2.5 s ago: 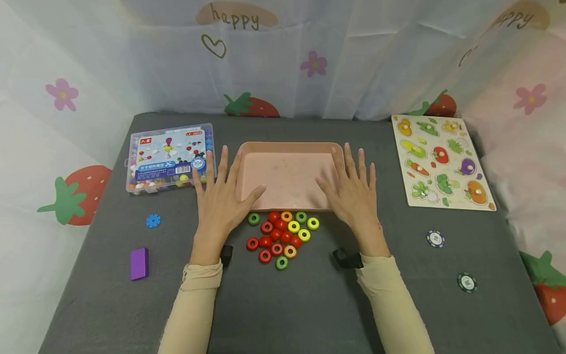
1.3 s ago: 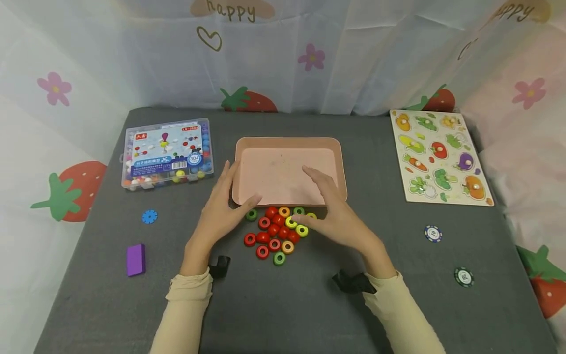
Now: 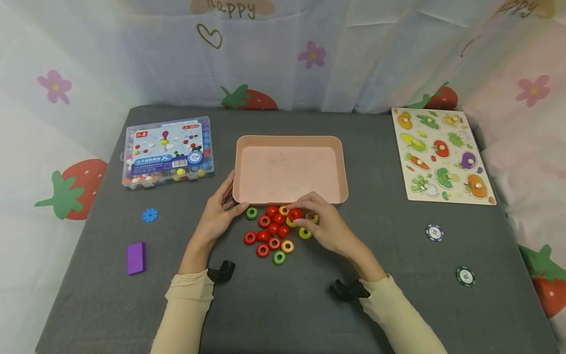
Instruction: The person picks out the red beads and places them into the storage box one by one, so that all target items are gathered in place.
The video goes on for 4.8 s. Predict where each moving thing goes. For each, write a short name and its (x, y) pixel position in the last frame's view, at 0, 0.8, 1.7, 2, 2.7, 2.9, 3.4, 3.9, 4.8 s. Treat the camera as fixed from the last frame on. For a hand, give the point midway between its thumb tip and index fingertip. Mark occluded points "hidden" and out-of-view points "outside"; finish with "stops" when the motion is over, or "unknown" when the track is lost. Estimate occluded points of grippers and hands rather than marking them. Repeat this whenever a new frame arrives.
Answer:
red ring bead: (295, 214) (296, 182) stops
red ring bead: (283, 231) (283, 231) (283, 231) (284, 232) (297, 201) (304, 186) stops
right hand: (287, 213) (289, 182) (281, 227) (281, 229) (292, 201) (300, 186) (300, 184) (300, 182) (293, 196)

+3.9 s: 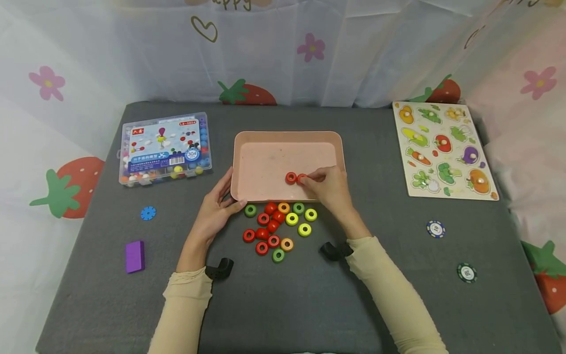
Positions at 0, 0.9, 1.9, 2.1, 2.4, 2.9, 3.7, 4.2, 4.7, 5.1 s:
red ring bead: (279, 216) (279, 216) (280, 223) (284, 210) (302, 181) (298, 166) stops
red ring bead: (272, 225) (272, 225) (272, 225) (272, 225) (272, 225) (272, 225) (272, 225) (272, 229) (270, 217) (288, 176)
right hand: (299, 179) (292, 194) (273, 220) (277, 210) (294, 182) (293, 166) (266, 211) (265, 228) (266, 215) (281, 178)

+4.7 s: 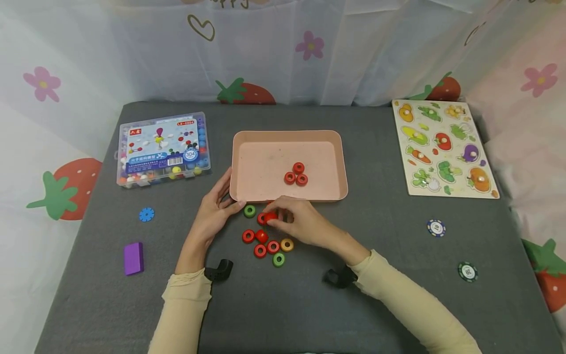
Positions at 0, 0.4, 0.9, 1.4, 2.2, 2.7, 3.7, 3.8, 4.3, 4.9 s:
red ring bead: (270, 217) (287, 176) (287, 164) (280, 161) stops
red ring bead: (270, 208) (270, 208) (270, 208) (270, 208) (275, 216) (276, 217) (290, 166) stops
right hand: (265, 215) (281, 178) (282, 166) (281, 177) (265, 218) (266, 217) (286, 165) (285, 165) (275, 183) (261, 218)

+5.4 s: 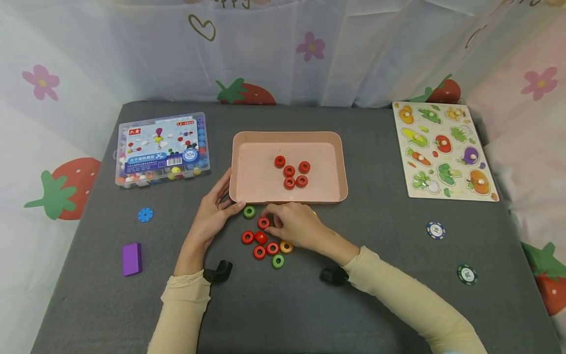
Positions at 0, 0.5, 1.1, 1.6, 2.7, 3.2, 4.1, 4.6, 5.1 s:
red ring bead: (264, 223) (266, 199) (280, 175) (275, 176) stops
red ring bead: (261, 237) (261, 237) (261, 237) (261, 237) (260, 218) (283, 176) (301, 173) (301, 174) (331, 182)
right hand: (262, 222) (266, 199) (277, 175) (269, 190) (258, 218) (276, 179) (293, 171) (290, 174) (268, 228)

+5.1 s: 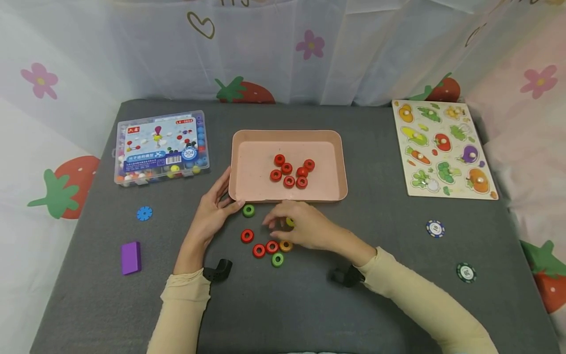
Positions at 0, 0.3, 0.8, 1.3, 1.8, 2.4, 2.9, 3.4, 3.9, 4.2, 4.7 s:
red ring bead: (272, 247) (272, 246) (270, 217) (281, 184) stops
red ring bead: (247, 236) (247, 236) (247, 236) (247, 236) (247, 236) (247, 236) (248, 239) (254, 228) (279, 183) (292, 174) (301, 169)
right hand: (267, 227) (267, 243) (266, 216) (275, 185) (277, 182) (246, 232) (245, 246) (248, 233) (272, 185) (286, 175) (295, 167)

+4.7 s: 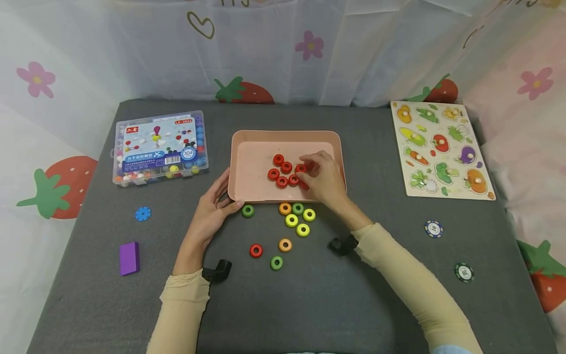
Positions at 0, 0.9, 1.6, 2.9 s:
red ring bead: (256, 251) (255, 251) (274, 198) (296, 171)
right hand: (294, 168) (252, 240) (268, 198) (290, 171)

